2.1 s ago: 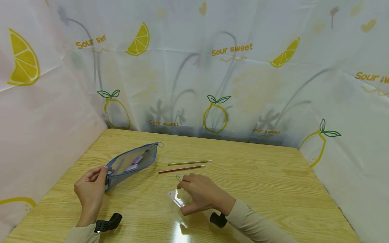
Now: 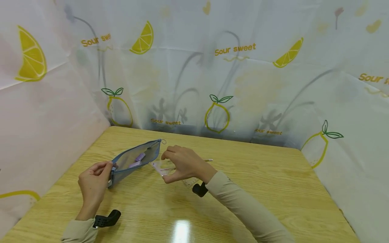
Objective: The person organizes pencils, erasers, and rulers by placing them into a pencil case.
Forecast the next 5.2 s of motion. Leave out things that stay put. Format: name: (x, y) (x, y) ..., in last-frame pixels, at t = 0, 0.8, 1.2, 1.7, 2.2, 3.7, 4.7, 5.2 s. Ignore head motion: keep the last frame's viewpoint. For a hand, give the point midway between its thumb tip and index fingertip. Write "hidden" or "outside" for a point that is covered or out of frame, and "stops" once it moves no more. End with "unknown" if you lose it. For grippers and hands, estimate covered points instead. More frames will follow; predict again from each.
clear triangle ruler: (163, 168) (155, 163) (147, 162) (141, 164) (136, 166) hidden hidden hidden
right hand: (159, 169) (150, 165) (141, 165) (134, 167) (130, 168) (132, 159) (156, 159) (171, 162)

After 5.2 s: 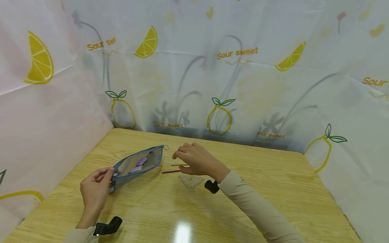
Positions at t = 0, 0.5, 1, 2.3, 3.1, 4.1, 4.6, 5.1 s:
right hand: (173, 164) (181, 169) (187, 177) (194, 184) (189, 185) (190, 186) (189, 183) (189, 180)

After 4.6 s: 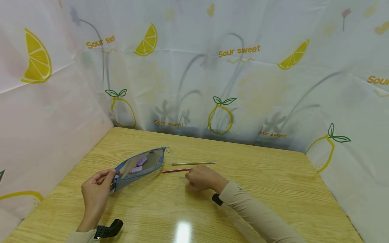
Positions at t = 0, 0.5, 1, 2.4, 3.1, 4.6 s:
clear triangle ruler: (187, 181) (185, 180) (184, 177) (181, 170) (175, 164) (159, 159)
right hand: (190, 183) (189, 180) (188, 178) (184, 171) (174, 169) (157, 163)

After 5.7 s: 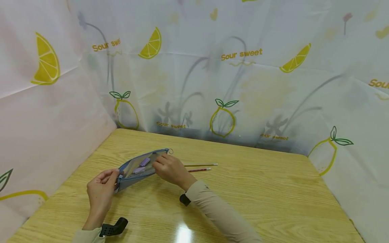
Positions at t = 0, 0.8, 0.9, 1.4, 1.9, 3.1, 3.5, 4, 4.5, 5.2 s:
left hand: (114, 170) (115, 170) (114, 170) (114, 171) (113, 170) (111, 166) (111, 163) stops
right hand: (150, 166) (147, 168) (147, 169) (145, 171) (150, 174) (158, 162) (164, 160) (174, 156) (185, 158) (189, 163)

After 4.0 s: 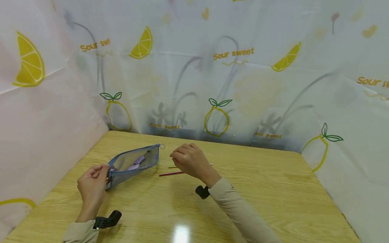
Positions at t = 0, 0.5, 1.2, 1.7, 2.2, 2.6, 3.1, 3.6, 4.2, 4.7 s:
right hand: (168, 158) (179, 159) (183, 164) (182, 166) (182, 170) (180, 173) (181, 172) (181, 174) (183, 174) (185, 172)

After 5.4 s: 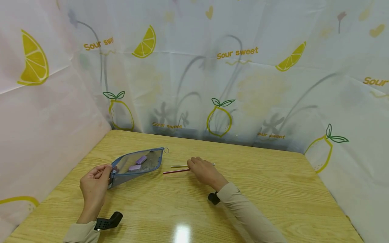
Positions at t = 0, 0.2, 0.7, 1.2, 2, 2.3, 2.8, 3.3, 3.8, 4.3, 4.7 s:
red pencil: (185, 170) (185, 170) (185, 170) (184, 168) (183, 166) (181, 166) (178, 165) (174, 165) (168, 165) (161, 166) (158, 165)
right hand: (188, 170) (187, 170) (188, 171) (185, 169) (184, 167) (182, 166) (178, 166) (174, 165) (168, 165) (160, 166) (154, 165)

